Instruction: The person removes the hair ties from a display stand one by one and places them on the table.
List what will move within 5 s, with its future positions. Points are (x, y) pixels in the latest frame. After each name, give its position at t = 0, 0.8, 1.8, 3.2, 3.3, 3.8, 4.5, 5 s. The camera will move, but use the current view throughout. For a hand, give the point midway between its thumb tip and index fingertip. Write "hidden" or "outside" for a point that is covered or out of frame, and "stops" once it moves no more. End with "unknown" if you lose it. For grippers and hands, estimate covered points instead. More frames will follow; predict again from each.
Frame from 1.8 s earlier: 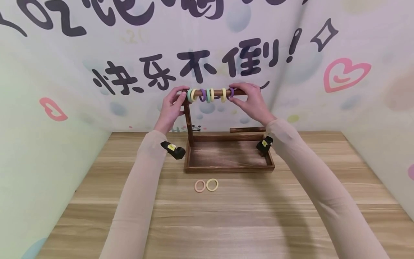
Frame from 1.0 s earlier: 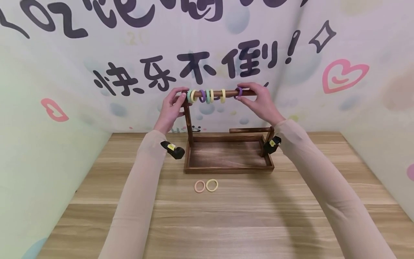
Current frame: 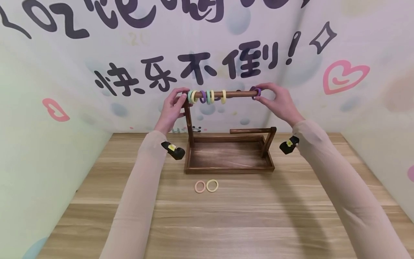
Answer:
purple hair tie: (257, 93) (264, 95) (266, 111) (259, 132) (259, 134) (252, 144) (243, 158) (238, 164)
right hand: (255, 93) (263, 95) (266, 110) (259, 131) (259, 134) (253, 144) (243, 157) (238, 164)

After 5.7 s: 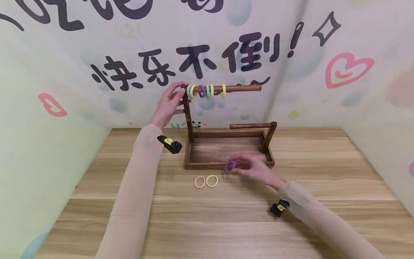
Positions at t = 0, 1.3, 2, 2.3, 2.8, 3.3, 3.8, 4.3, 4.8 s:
purple hair tie: (230, 166) (225, 179) stops
right hand: (230, 167) (224, 177) (223, 176) (225, 174) (226, 166) (229, 154) (229, 142) (227, 129) (226, 112)

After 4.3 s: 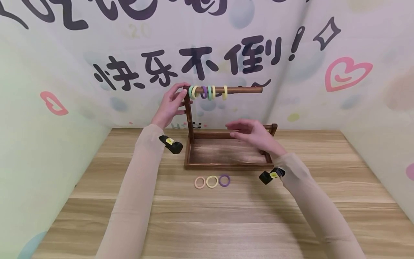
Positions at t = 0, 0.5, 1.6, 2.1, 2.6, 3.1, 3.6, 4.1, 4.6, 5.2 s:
pale yellow hair tie: (225, 92) (225, 92) (225, 92) (225, 92) (225, 92) (227, 91) (235, 90) (244, 90) (251, 90) (260, 90)
right hand: (228, 130) (228, 113) (229, 88) (224, 90) (223, 90) (225, 90) (232, 89) (241, 88) (249, 88) (258, 88)

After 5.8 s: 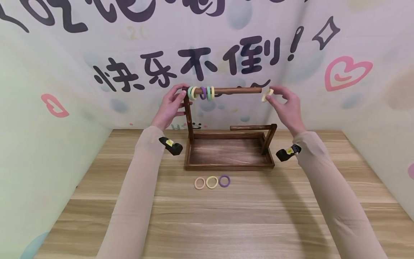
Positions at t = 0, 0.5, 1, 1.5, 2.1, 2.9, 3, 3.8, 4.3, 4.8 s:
pale yellow hair tie: (267, 95) (271, 102) (269, 110) (265, 121) (260, 130) (250, 147) (247, 149) (240, 165) (236, 175) (236, 179)
right hand: (268, 91) (270, 99) (270, 108) (266, 118) (261, 129) (250, 145) (248, 148) (240, 163) (236, 172) (237, 176)

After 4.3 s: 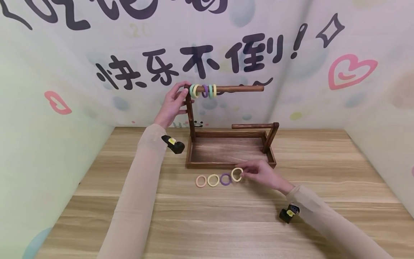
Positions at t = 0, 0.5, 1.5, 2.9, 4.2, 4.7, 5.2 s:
right hand: (238, 171) (239, 174) (241, 170) (236, 148) (232, 117) (231, 98) (225, 85)

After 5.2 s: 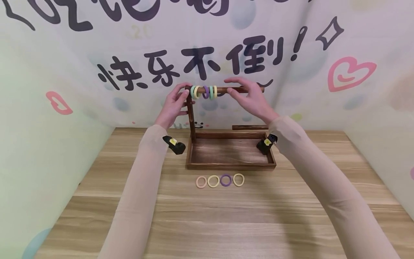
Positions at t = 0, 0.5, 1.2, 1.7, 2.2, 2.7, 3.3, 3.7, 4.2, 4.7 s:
pale yellow hair tie: (215, 91) (215, 91) (216, 91) (216, 91) (221, 88) (234, 89) (244, 89) (252, 88) (264, 87) (258, 110)
right hand: (225, 86) (217, 87) (213, 90) (213, 90) (218, 87) (229, 87) (240, 88) (248, 88) (260, 86) (266, 88)

